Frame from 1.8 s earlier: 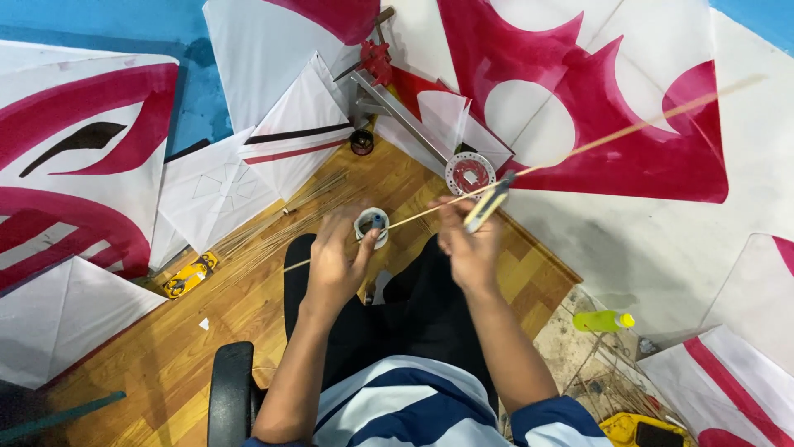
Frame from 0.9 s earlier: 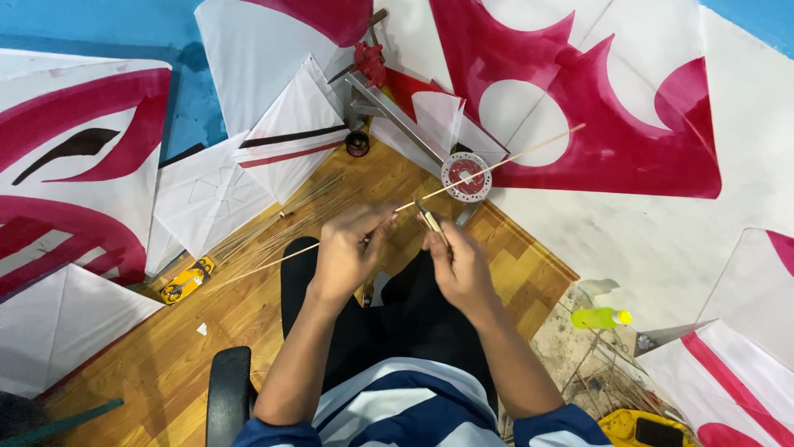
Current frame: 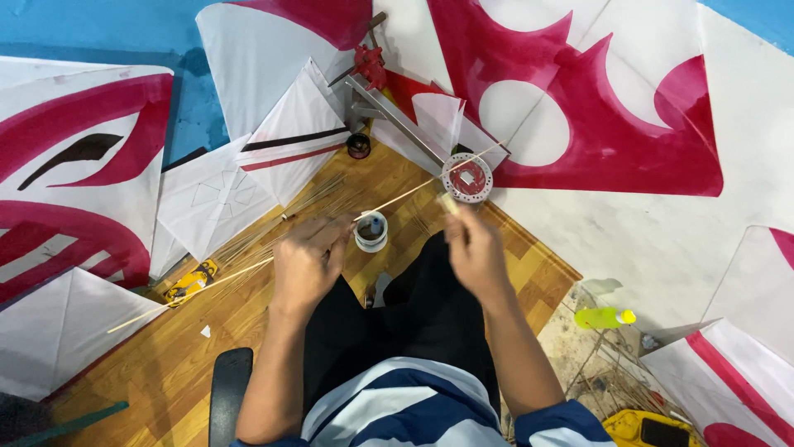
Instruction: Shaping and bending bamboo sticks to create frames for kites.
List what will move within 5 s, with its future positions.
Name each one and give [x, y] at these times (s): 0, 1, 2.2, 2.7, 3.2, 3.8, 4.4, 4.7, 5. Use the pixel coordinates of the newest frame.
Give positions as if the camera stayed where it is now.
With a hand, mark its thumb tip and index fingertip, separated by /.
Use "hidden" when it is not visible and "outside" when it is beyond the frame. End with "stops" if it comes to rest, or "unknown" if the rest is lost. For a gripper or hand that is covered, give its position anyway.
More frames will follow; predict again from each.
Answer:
thin bamboo stick: [315, 237] [299, 258] [276, 278] [270, 281] [267, 282] [273, 282] [311, 257] [309, 276] [310, 271]
cream utility knife: [449, 205] [510, 194] [412, 244] [480, 197] [447, 215] [427, 235] [478, 231] [441, 247] [455, 243]
left hand: [347, 225]/[352, 235] [382, 230]/[390, 225] [360, 230]/[363, 232] [350, 233]/[350, 238] [351, 239]/[352, 243] [348, 243]/[352, 249] [354, 244]/[363, 254] [400, 254]/[403, 221] [398, 250]/[411, 243]
right hand: [446, 216]/[438, 223] [480, 196]/[468, 187] [412, 250]/[413, 265] [479, 208]/[464, 228] [446, 227]/[446, 246] [420, 244]/[427, 256] [443, 236]/[437, 231] [405, 246]/[401, 245] [427, 255]/[416, 237]

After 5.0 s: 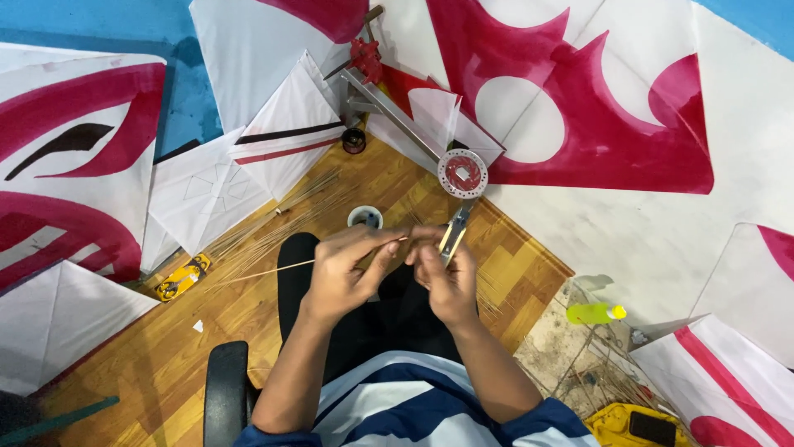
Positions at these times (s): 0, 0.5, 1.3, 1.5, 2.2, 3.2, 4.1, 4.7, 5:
thin bamboo stick: [308, 262] [298, 254] [253, 257] [250, 257] [242, 256] [246, 260] [247, 262] [257, 263] [259, 267]
cream utility knife: [453, 236] [414, 270] [426, 292] [424, 292] [426, 287] [423, 275] [417, 271] [421, 269] [427, 271]
left hand: [396, 241]/[410, 234] [393, 252]/[404, 246] [395, 274]/[394, 267] [393, 276]/[393, 269] [387, 267]/[396, 272] [389, 265]/[398, 266] [388, 260]/[401, 259] [393, 255]/[405, 254] [395, 257]/[404, 253]
right hand: [425, 247]/[414, 229] [419, 288]/[405, 254] [429, 306]/[415, 273] [427, 307]/[411, 274] [438, 291]/[415, 265] [434, 278]/[411, 259] [423, 277]/[405, 258] [420, 272]/[402, 255] [421, 273]/[407, 272]

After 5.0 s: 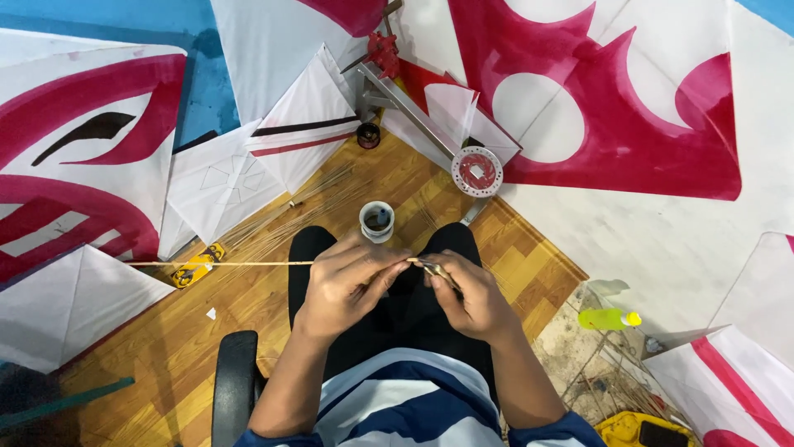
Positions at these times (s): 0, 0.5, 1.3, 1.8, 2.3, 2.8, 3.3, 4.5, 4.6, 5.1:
thin bamboo stick: [270, 263] [269, 266] [276, 266] [275, 268] [278, 266] [285, 256] [271, 213] [328, 160] [319, 162] [289, 121]
cream utility knife: [438, 272] [440, 275] [432, 273] [436, 277] [430, 274] [460, 255] [448, 235] [455, 245] [443, 252] [416, 238]
left hand: [406, 258]/[416, 254] [412, 268]/[421, 265] [412, 269]/[422, 269] [413, 271]/[422, 270] [409, 269]/[416, 269] [397, 251]/[403, 247] [408, 225]/[407, 230] [335, 178]/[300, 159] [323, 170]/[313, 155] [312, 148]/[320, 141]
right hand: [432, 274]/[418, 272] [435, 270]/[422, 267] [428, 269]/[420, 260] [429, 278]/[419, 270] [430, 273]/[420, 258] [455, 263]/[449, 223] [450, 255]/[439, 215] [436, 255]/[433, 261] [424, 264]/[420, 266] [411, 254]/[403, 246]

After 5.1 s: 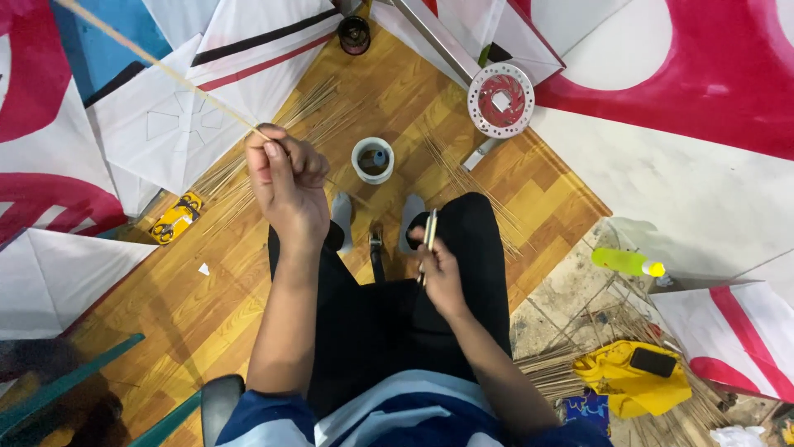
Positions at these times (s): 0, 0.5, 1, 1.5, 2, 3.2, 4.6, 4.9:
thin bamboo stick: [223, 108] [258, 123] [268, 144] [285, 175] [286, 166] [291, 117] [205, 2] outside
cream utility knife: [428, 242] [451, 131] [418, 177] [402, 169] [394, 150] stops
blue thread spool: [378, 158] [378, 158] [378, 158] [378, 158] [378, 158] [357, 123] [384, 104] [406, 124]
left hand: [270, 147]/[280, 133] [265, 126]/[275, 127] [287, 152]/[294, 145] [285, 178]/[288, 178] [289, 165]/[294, 174] [310, 129]/[298, 107] [387, 133]/[349, 128] [400, 154]/[362, 139]
right hand: [421, 246]/[410, 235] [443, 141]/[440, 140] [421, 184]/[420, 182] [405, 171]/[404, 170] [417, 165]/[420, 160] [365, 137]/[365, 113] [432, 51]/[419, 64] [432, 44]/[429, 47]

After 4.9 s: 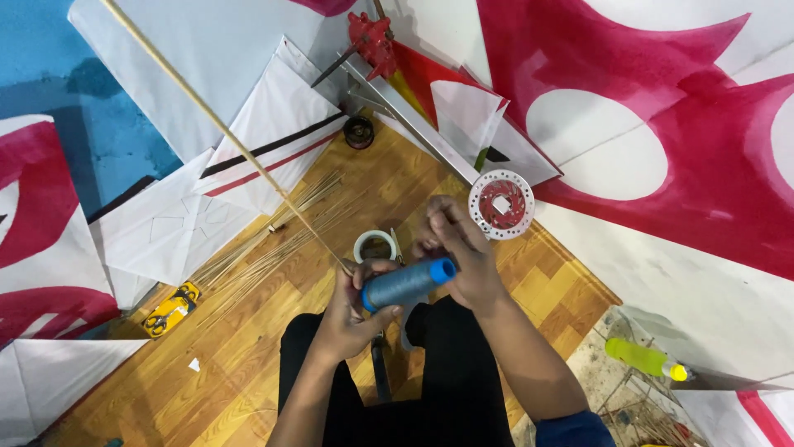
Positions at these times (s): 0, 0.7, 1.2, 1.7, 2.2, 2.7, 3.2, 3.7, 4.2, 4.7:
thin bamboo stick: [248, 155] [230, 206] [227, 248] [230, 274] [231, 282] [233, 242] [240, 239] [329, 194] [357, 265] [362, 294]
blue thread spool: [406, 283] [384, 227] [381, 260] [384, 266] [382, 267] [378, 256] stops
left hand: [400, 305]/[360, 290] [332, 253]/[314, 261] [329, 270]/[312, 271] [322, 269]/[307, 272] [326, 284]/[308, 276] [330, 280]/[314, 273] [333, 276]/[315, 280] [345, 269]/[356, 286] [382, 311]/[395, 284] [355, 288]/[371, 280]
right hand: [433, 216]/[429, 215] [383, 242]/[383, 221] [372, 262]/[382, 254] [374, 267]/[386, 262] [375, 270]/[385, 262] [380, 261]/[378, 249] [409, 283]/[424, 277] [370, 225]/[353, 205] [374, 308]/[365, 300] [428, 267]/[419, 254]

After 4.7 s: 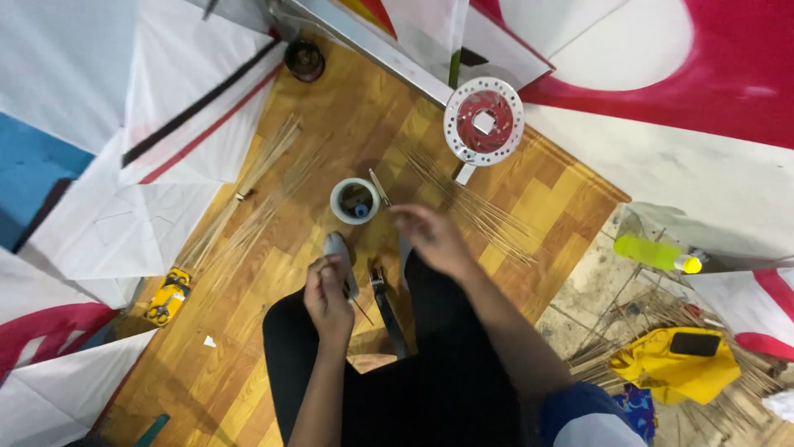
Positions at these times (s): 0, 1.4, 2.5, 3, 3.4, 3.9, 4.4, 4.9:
thin bamboo stick: [333, 276] [299, 290] [300, 241] outside outside outside outside outside
thin bamboo stick: hidden [454, 202] [559, 166] outside outside outside outside outside
left hand: [323, 271]/[340, 258] [323, 277]/[343, 287] [316, 293]/[320, 270] outside outside outside outside outside
right hand: [403, 227]/[390, 214] [447, 209]/[453, 211] [565, 215]/[564, 191] outside outside outside outside outside

